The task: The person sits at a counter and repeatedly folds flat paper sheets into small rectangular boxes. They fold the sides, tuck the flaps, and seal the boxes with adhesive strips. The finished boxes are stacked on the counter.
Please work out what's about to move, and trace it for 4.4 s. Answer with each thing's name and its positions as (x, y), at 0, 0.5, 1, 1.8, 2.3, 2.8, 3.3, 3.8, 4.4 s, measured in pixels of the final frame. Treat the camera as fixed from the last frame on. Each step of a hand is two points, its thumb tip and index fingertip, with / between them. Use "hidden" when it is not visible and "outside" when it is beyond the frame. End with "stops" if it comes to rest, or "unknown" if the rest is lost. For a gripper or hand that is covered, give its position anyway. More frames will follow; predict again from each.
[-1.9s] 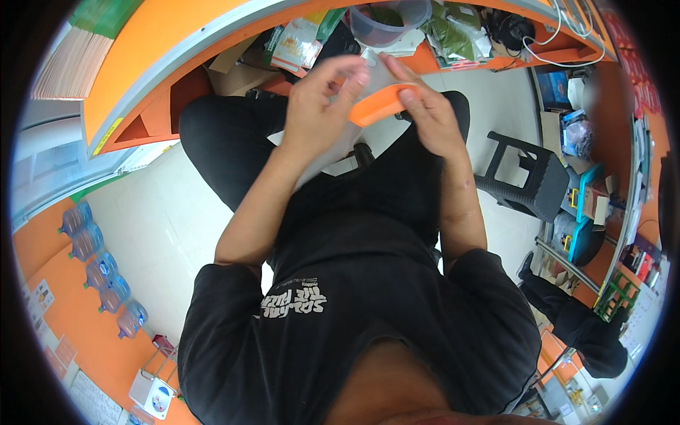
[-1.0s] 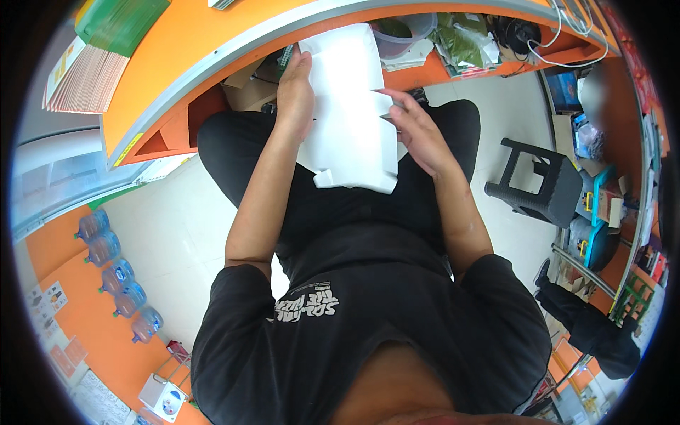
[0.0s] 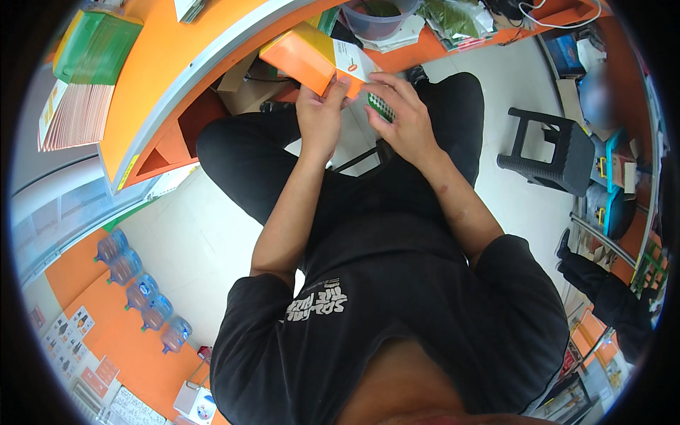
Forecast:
printed paper food box: (331, 69) (353, 54) (348, 72) (350, 79) (330, 81) (353, 124) (327, 89) (329, 84) (323, 83)
left hand: (343, 76)/(339, 66) (370, 105)/(365, 79) (369, 98)/(364, 82) (363, 93)/(369, 86) (345, 89)/(348, 76) (313, 77)/(346, 72) (373, 100)/(365, 85) (331, 70)/(336, 69) (341, 75)/(345, 69)
right hand: (369, 112)/(370, 86) (357, 97)/(370, 85) (383, 81)/(384, 75) (384, 87)/(383, 85) (370, 113)/(358, 85) (385, 108)/(388, 64) (362, 107)/(369, 73) (363, 105)/(370, 77) (372, 81)/(375, 83)

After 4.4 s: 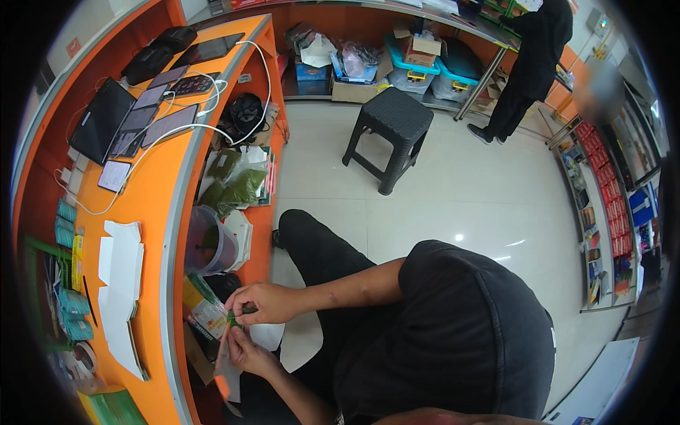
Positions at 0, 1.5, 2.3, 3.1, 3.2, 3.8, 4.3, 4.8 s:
printed paper food box: (229, 345) (239, 352) (230, 356) (213, 353) (222, 354) (247, 328) (244, 333) (261, 345)
left hand: (232, 329)/(231, 321) (236, 329)/(233, 321) (229, 337)/(227, 330) (226, 326)/(219, 322) (231, 323)/(222, 323) (226, 336)/(228, 324) (221, 332)/(215, 329) (233, 335)/(229, 327)
right hand: (240, 322)/(244, 318) (239, 321)/(240, 317) (234, 332)/(232, 329) (237, 330)/(230, 328) (236, 328)/(227, 318) (242, 322)/(230, 313) (234, 325)/(233, 321) (233, 327)/(226, 325)

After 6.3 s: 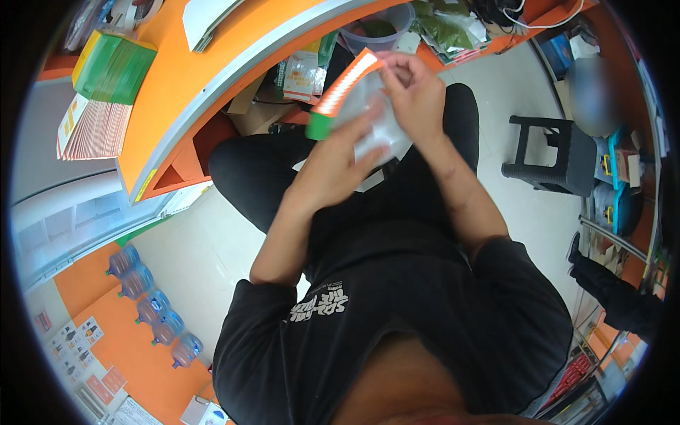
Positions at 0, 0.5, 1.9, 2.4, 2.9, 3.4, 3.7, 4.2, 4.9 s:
printed paper food box: (359, 112) (365, 130) (352, 95) (348, 104) (347, 150) (363, 157) (357, 160) (367, 157) (359, 158)
left hand: (383, 149)/(387, 125) (358, 134)/(350, 117) (332, 128)/(333, 110) (323, 126)/(323, 110) (302, 111)/(312, 107) (319, 93)/(339, 97) (319, 94)/(336, 98) (337, 90)/(357, 106) (294, 93)/(336, 106)
right hand: (375, 70)/(377, 64) (355, 96)/(350, 87) (346, 120)/(346, 113) (340, 130)/(338, 124) (384, 70)/(373, 64) (358, 89)/(362, 96) (361, 81)/(367, 107) (381, 84)/(381, 99) (361, 70)/(372, 98)

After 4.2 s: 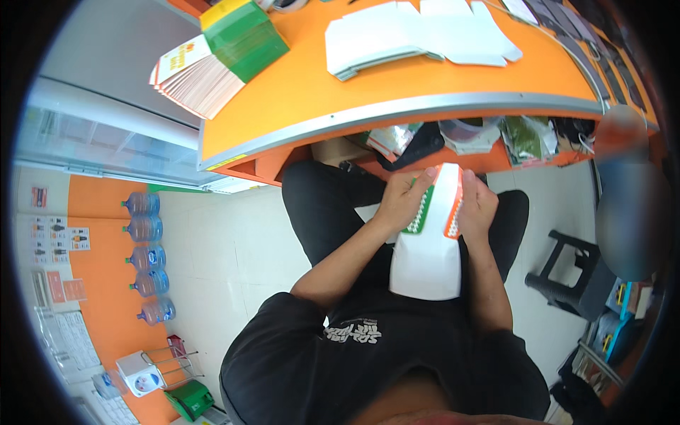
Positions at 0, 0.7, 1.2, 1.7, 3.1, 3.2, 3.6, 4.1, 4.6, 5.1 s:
printed paper food box: (430, 232) (427, 232) (405, 204) (377, 213) (211, 43) (212, 46) (212, 37) (213, 36) (215, 42) (223, 42)
left hand: (430, 168)/(438, 186) (399, 157)/(424, 181) (357, 187)/(382, 168) (369, 159)/(382, 155) (177, 62)/(173, 58) (178, 67)/(173, 63) (209, 39)/(209, 28) (209, 44)/(208, 30) (214, 51)/(213, 36) (220, 52)/(218, 36)
right hand: (463, 175)/(457, 186) (457, 161)/(454, 185) (460, 201)/(421, 203) (384, 263)/(380, 184) (205, 30)/(214, 11) (205, 32)/(214, 11) (209, 29)/(219, 4) (203, 25)/(215, 1) (198, 25)/(218, 20) (203, 40)/(218, 30)

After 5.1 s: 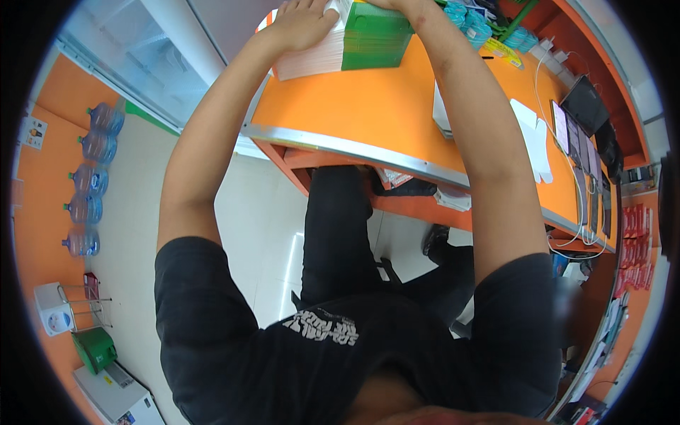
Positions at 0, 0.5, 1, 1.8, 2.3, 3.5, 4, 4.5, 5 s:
printed paper food box: (525, 133) (525, 133) (525, 133) (525, 133) (486, 118) (452, 262) (456, 263) (441, 268) (444, 256)
left hand: (324, 12)/outside (334, 5)/outside (330, 10)/outside outside (469, 125)/(445, 100) (447, 258)/(450, 246) (446, 253)/(447, 243) (429, 262)/(436, 253) (414, 233)/(415, 226)
right hand: outside outside outside (483, 121)/(480, 103) (479, 118)/(471, 113) (455, 260)/(463, 260) (454, 260)/(458, 258) (435, 261)/(441, 246) (459, 239)/(469, 236)

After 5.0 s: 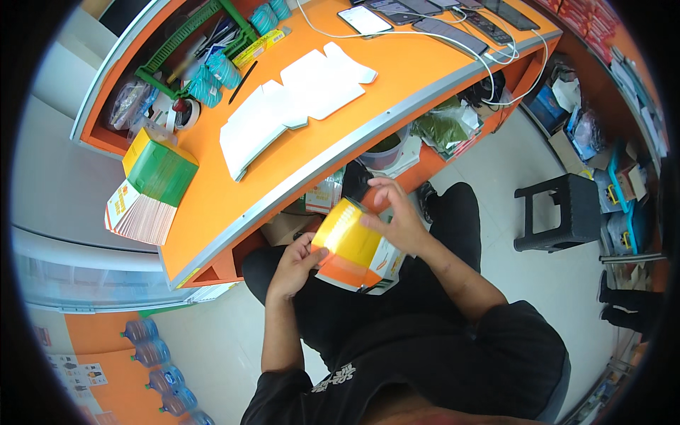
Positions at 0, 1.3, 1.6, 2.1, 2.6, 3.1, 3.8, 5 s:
printed paper food box: (356, 250) (348, 231) (343, 225) (345, 235) (362, 235) (358, 232) (361, 224) (362, 208)
left hand: (326, 251)/(326, 243) (350, 234)/(345, 221) (349, 234)/(344, 220) (345, 233)/(341, 219) (351, 234)/(351, 223) (320, 195)/(322, 193) (343, 193)/(316, 183) (374, 222)/(375, 218)
right hand: (362, 220)/(372, 207) (356, 226)/(351, 220) (353, 231)/(348, 221) (350, 235)/(346, 223) (363, 234)/(349, 209) (378, 192)/(367, 178) (378, 208)/(374, 210) (382, 216)/(382, 210)

